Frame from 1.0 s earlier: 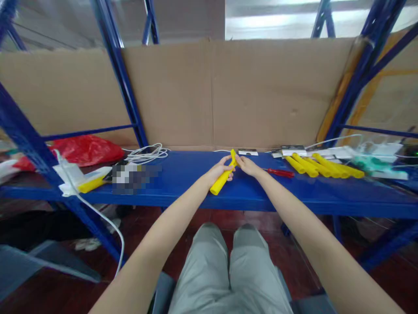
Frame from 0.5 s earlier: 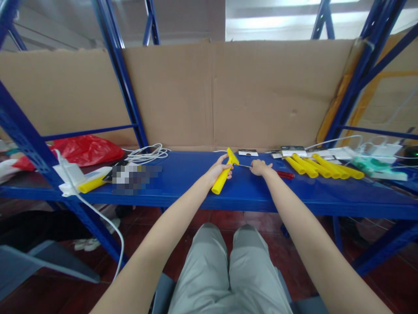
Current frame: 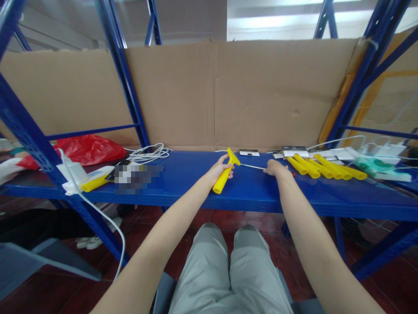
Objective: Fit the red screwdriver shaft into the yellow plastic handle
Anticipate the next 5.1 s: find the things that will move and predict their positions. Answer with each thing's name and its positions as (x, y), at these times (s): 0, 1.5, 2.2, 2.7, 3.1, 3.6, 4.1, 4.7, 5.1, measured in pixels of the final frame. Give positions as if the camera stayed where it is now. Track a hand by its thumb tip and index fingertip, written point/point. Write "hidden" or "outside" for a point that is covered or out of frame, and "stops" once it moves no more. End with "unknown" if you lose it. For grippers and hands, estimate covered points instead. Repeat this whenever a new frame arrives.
red-handled screwdriver: (268, 169) hidden (270, 163) (270, 159) (267, 160) (266, 160) (266, 160) (263, 162) (257, 162)

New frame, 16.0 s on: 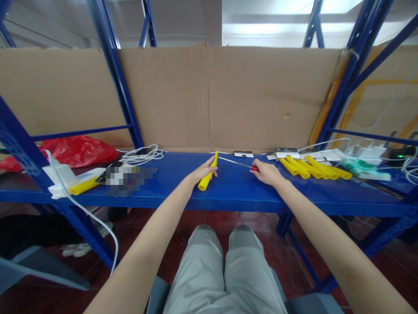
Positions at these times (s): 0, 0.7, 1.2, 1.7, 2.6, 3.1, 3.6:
yellow T-shaped plastic handle: (209, 173) (213, 166) (216, 168) stops
red-handled screwdriver: (248, 167) (262, 169) (262, 166) stops
black and white packaging card: (244, 154) (244, 154) (244, 154) (244, 154) (243, 153) (243, 143) (255, 140)
left hand: (217, 168)/(214, 156) (213, 162)/(210, 157) (216, 167)/(222, 165) (206, 157)/(205, 151) (202, 156)/(200, 150) (201, 159)/(203, 155) (210, 162)/(212, 164)
right hand: (251, 170)/(252, 167) (264, 171)/(264, 170) (262, 168)/(262, 165) (254, 159)/(256, 158) (247, 156)/(251, 153) (248, 146)/(252, 142) (258, 145)/(263, 142)

